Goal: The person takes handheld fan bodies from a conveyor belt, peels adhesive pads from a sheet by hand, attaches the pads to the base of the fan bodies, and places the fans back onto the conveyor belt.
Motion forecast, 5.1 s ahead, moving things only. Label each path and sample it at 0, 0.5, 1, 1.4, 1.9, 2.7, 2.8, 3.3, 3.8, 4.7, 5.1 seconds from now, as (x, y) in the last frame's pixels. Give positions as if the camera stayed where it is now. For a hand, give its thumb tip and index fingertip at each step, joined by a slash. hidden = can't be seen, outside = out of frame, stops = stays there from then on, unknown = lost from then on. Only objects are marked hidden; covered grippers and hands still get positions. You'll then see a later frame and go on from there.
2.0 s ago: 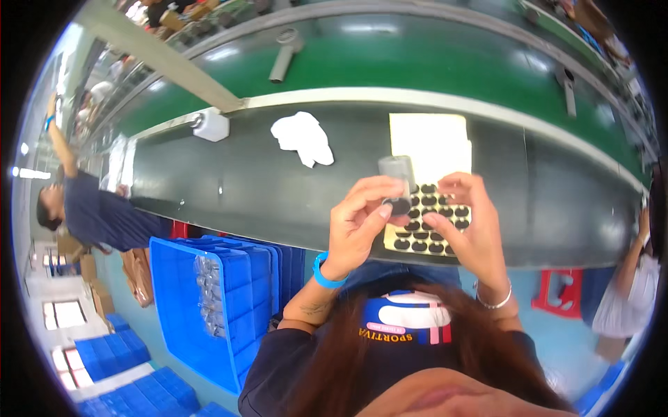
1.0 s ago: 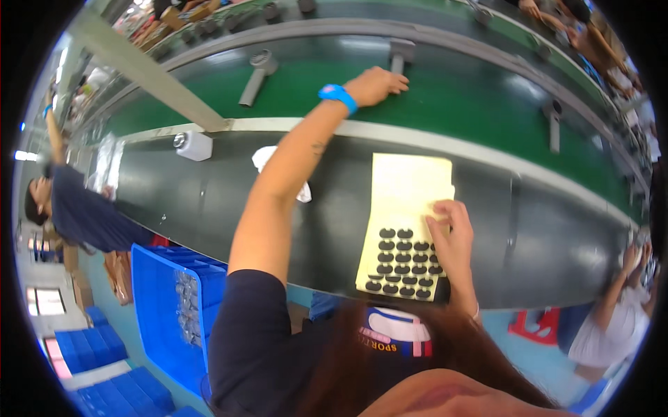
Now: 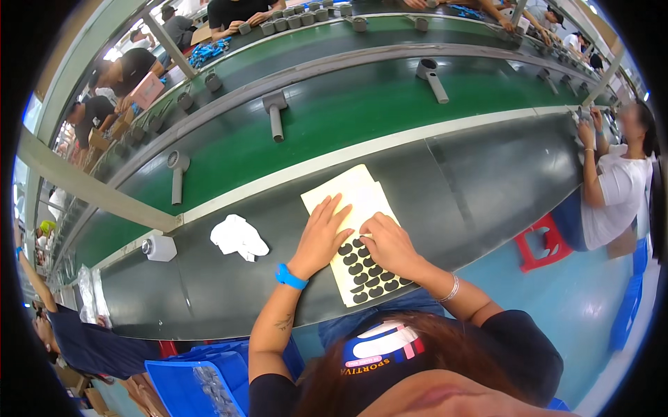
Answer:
grey handheld fan body: (432, 79) (432, 79) (432, 79) (432, 79) (432, 79) (383, 128) (374, 161) (361, 245) (348, 235) stops
black oval adhesive pad: (358, 243) (358, 243) (359, 244) (359, 245) (434, 90) (395, 49) (374, 85) (338, 201) (388, 219) (395, 218) (391, 190)
right hand: (365, 237)/(367, 234) (366, 240)/(365, 235) (367, 241)/(366, 237) (370, 241)/(368, 237) (419, 113)/(434, 91) (396, 114)/(430, 53) (385, 165)/(410, 86) (354, 255)/(357, 232) (400, 222)/(404, 216) (405, 219)/(408, 215) (401, 193)/(401, 190)

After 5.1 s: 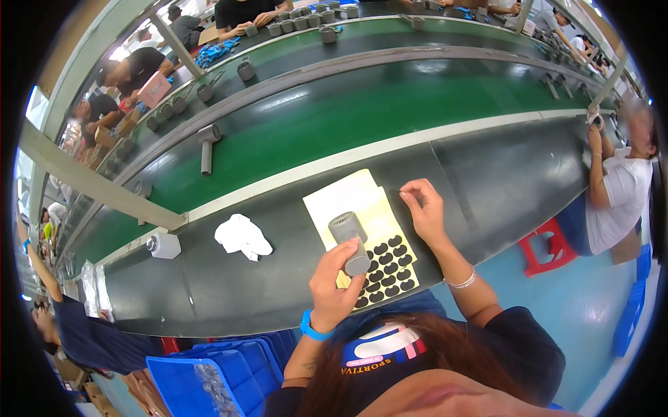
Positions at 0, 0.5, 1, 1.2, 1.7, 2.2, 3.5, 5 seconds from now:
grey handheld fan body: (350, 239) (325, 243) (291, 250) (291, 248) (288, 245) (290, 247) stops
black oval adhesive pad: (395, 191) (390, 194) (387, 199) (388, 199) (388, 200) (386, 203) hidden (387, 201)
left hand: (361, 267)/(354, 245) (334, 260)/(321, 241) (292, 248)/(284, 229) (284, 246)/(285, 228) (277, 235)/(283, 232) (282, 246)/(286, 237) (294, 246)/(296, 237) (289, 253)/(285, 240)
right hand: (404, 194)/(404, 191) (399, 196)/(399, 194) (395, 198)/(396, 195) stops

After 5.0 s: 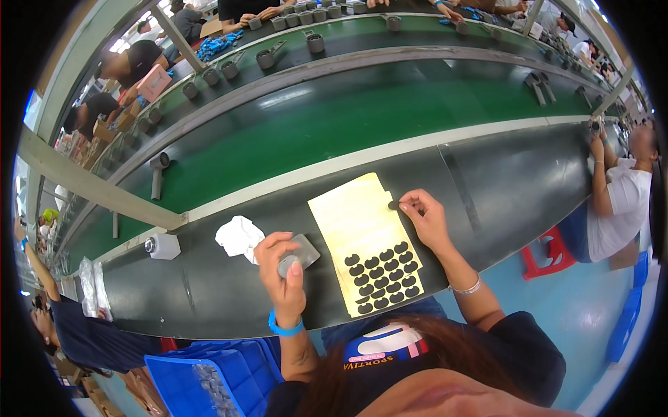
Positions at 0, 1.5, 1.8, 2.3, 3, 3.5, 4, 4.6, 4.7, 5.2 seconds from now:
grey handheld fan body: (296, 256) (364, 240) (365, 242) (365, 241) (346, 248) (342, 256) stops
black oval adhesive pad: (394, 205) (397, 205) (399, 203) (398, 202) (390, 236) (366, 281) stops
left hand: (295, 261)/(291, 247) (380, 275)/(379, 251) (382, 276)/(382, 252) (381, 276)/(384, 252) (364, 281)/(357, 246) (370, 295)/(358, 254) (367, 293)/(356, 252) (366, 289)/(357, 251) stops
right hand: (402, 206)/(402, 202) (404, 204)/(406, 202) (406, 203)/(408, 200) (406, 202)/(407, 200) (399, 235)/(410, 206) (379, 276)/(390, 252) stops

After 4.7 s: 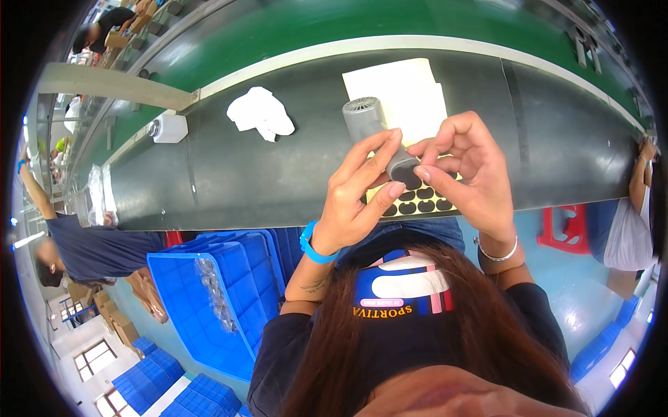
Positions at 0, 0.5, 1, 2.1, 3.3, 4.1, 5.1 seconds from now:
grey handheld fan body: (377, 136) (377, 135) (377, 136) (373, 131) (367, 132) (379, 138) (364, 130)
black oval adhesive pad: (406, 175) (406, 174) (405, 174) (405, 169) (405, 165) (385, 154) (390, 147)
left hand: (401, 183)/(398, 135) (401, 183)/(399, 136) (401, 185)/(398, 134) (398, 176)/(398, 134) (399, 174)/(396, 132) (387, 172)/(387, 127) (390, 159)/(376, 116)
right hand: (422, 169)/(438, 142) (421, 169)/(439, 142) (420, 168)/(438, 142) (418, 165)/(436, 141) (418, 160)/(435, 136) (408, 165)/(398, 132) (416, 158)/(405, 134)

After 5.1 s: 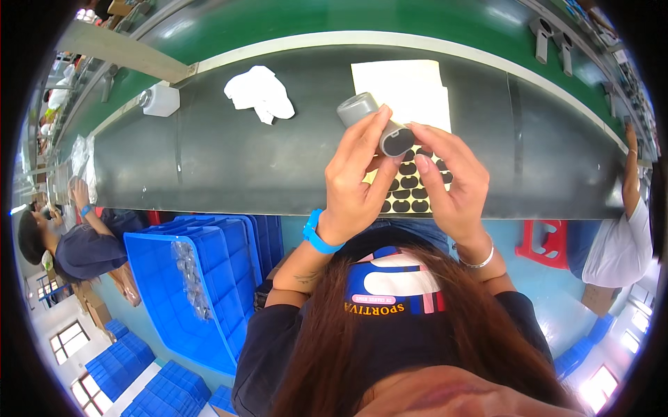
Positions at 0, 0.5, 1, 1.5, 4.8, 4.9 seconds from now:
grey handheld fan body: (373, 122) (359, 121) (349, 112) (377, 123) hidden hidden
black oval adhesive pad: (398, 143) (408, 148) (421, 171) (443, 164) hidden (415, 164)
left hand: (394, 154)/(388, 110) (395, 155)/(395, 118) (395, 154)/(392, 114) (409, 167)/(406, 122) unknown
right hand: (422, 157)/(415, 132) (414, 148)/(422, 141) (417, 178)/(418, 167) (446, 168)/(470, 139) unknown

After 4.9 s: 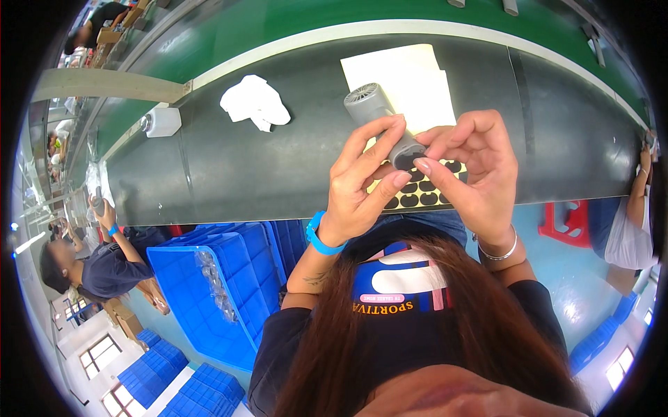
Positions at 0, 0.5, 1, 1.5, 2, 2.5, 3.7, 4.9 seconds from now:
grey handheld fan body: hidden (383, 124) (381, 121) (366, 115) (402, 114) (459, 29) outside outside
black oval adhesive pad: (410, 160) (411, 159) (413, 159) (414, 161) (393, 185) hidden hidden hidden
grey handheld fan body: (456, 3) (456, 3) (456, 3) (456, 3) (456, 3) (456, 3) outside (403, 153)
grey handheld fan body: (509, 6) (509, 6) (509, 6) (509, 6) (509, 6) (509, 6) outside (524, 97)
right hand: (422, 162)/(450, 132) (422, 161)/(449, 133) (430, 158)/(451, 130) (430, 162)/(447, 130) (413, 147)/(389, 116) (475, 66)/(451, 29) (468, 19)/outside (470, 159)/(472, 153)

